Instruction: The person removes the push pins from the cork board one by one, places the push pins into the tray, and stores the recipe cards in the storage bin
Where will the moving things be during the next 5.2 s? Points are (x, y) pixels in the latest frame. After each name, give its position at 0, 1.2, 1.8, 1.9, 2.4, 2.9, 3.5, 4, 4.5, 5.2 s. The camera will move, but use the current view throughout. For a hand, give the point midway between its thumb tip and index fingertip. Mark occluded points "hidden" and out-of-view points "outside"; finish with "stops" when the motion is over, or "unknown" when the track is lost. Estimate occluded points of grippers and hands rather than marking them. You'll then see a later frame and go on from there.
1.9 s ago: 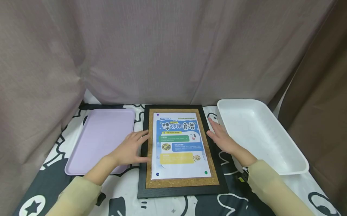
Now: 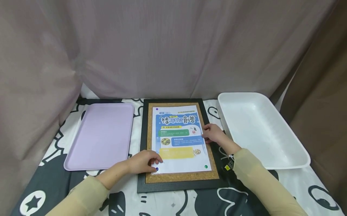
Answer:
blue push pin: (157, 169) hidden hidden hidden (135, 132) (124, 120) (119, 115) (121, 119) stops
left hand: (166, 166) (163, 169) (155, 146) (153, 142) (140, 133) (130, 120) (124, 116) (126, 119) (126, 120) (129, 102)

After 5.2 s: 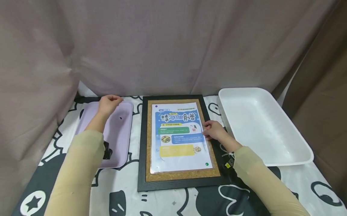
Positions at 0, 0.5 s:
left hand: (128, 100) (149, 98)

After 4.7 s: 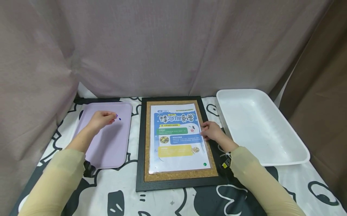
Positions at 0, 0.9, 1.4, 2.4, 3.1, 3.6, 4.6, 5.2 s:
purple push pin: (117, 115) (112, 124) (114, 127) stops
left hand: (123, 115) (118, 124) (120, 127) (129, 115) (157, 118) (175, 127) (207, 154) (210, 162)

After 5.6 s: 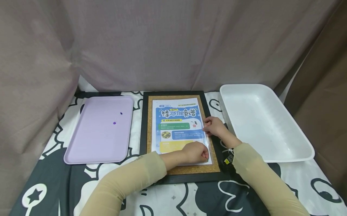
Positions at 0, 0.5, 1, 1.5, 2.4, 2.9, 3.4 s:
green push pin: hidden hidden hidden hidden (179, 135) (158, 125) (142, 120)
left hand: (212, 159) (211, 159) (212, 160) (211, 163) (185, 135) (164, 126) (147, 121)

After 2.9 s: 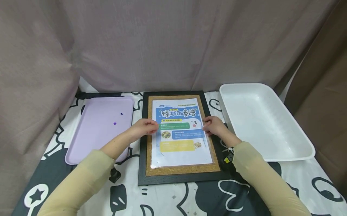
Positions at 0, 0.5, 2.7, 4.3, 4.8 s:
green push pin: (158, 125) (142, 120) (118, 122) (115, 124) (117, 132)
laminated recipe card: (179, 131) (179, 131) hidden (264, 123) (263, 124)
left hand: (164, 126) (147, 121) (125, 123) (122, 126) (124, 131)

